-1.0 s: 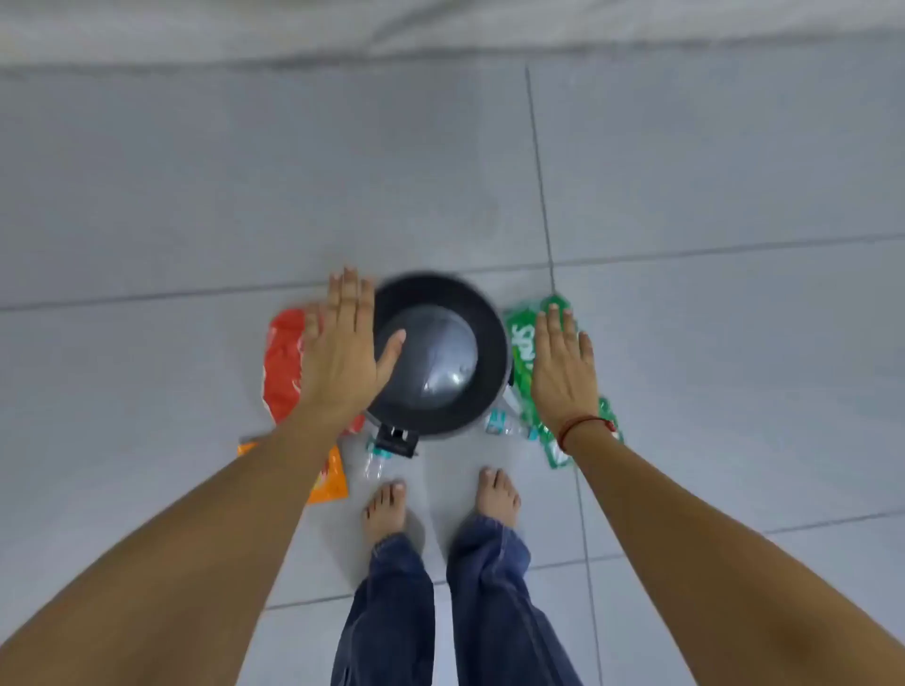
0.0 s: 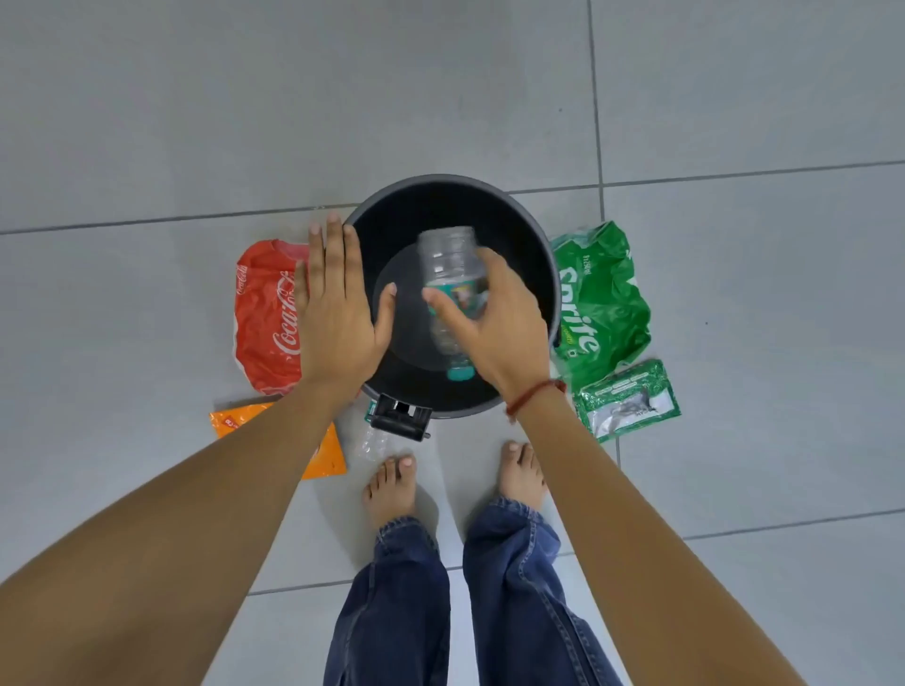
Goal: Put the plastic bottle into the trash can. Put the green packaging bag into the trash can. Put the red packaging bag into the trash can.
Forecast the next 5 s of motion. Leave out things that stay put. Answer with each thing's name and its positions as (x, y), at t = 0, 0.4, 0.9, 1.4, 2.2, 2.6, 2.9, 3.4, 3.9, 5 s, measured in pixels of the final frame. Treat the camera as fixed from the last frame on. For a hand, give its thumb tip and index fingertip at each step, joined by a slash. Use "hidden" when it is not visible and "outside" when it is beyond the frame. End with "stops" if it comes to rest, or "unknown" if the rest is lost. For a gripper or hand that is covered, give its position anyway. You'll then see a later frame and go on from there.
clear plastic bottle with teal label: (452, 294) (405, 270) (405, 270) hidden hidden hidden hidden hidden hidden hidden
green Sprite packaging bag: (600, 304) (601, 295) (676, 218) (447, 289) (502, 311) stops
small green and silver packet: (628, 402) (628, 402) (628, 402) (628, 402) (611, 365) (606, 309) (479, 292) (424, 294) (427, 305) (427, 305)
clear plastic bottle with teal label: (376, 429) (376, 429) (376, 429) (376, 429) (376, 429) (376, 429) (376, 429) (376, 429) (384, 416) (407, 290)
left hand: (386, 281)/(343, 226) (385, 276)/(339, 223) (380, 276)/(341, 226) (357, 282)/(338, 226) (386, 274)/(339, 225) (382, 277)/(342, 225) (360, 278)/(345, 224) (339, 292)/(295, 251) (394, 415)/(373, 395) (436, 345)/(440, 307)
right hand: (430, 283)/(468, 249) (537, 353)/(578, 294) (620, 263)/(651, 231) (406, 345)/(433, 285) (548, 381)/(588, 356) (641, 295)/(642, 285) (440, 335)/(435, 318) (394, 323)/(416, 282) (483, 278)/(530, 214) (506, 282)/(530, 218)

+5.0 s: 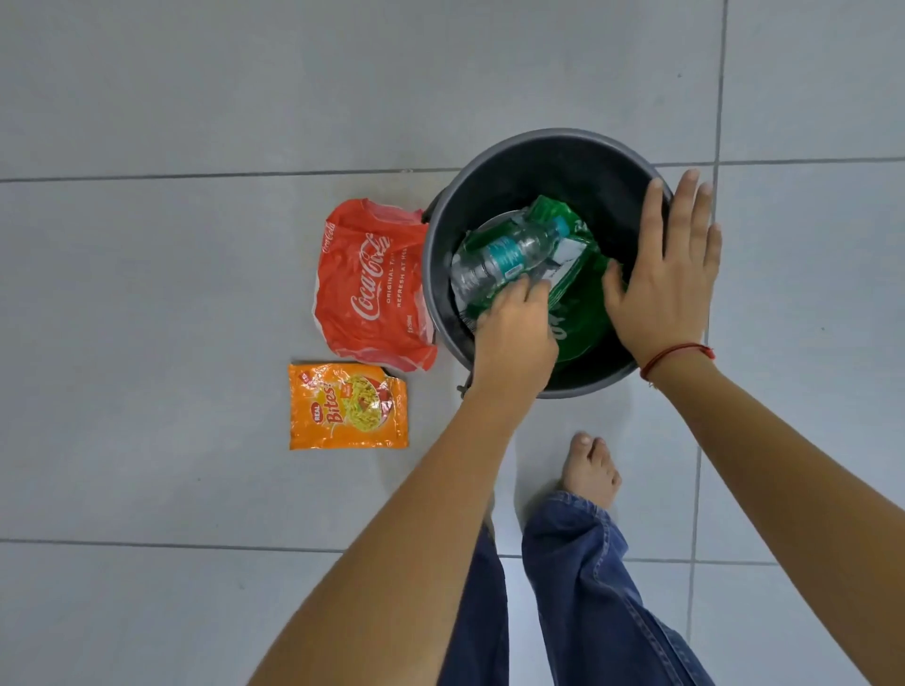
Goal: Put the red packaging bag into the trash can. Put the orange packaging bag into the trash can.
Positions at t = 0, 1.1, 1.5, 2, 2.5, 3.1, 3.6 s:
red Coca-Cola packaging bag: (375, 284) (456, 248) (523, 272) (547, 276) stops
orange snack packet: (348, 406) (348, 406) (348, 406) (348, 406) (335, 405) (462, 224) (512, 244)
left hand: (533, 317)/(539, 277) (490, 384)/(475, 345) (590, 317)/(581, 275) unknown
right hand: (620, 254)/(661, 182) (620, 245)/(667, 183) (631, 232)/(667, 184) (628, 231)/(667, 183) (639, 231)/(677, 184) (638, 232)/(668, 186) (626, 241)/(663, 194)

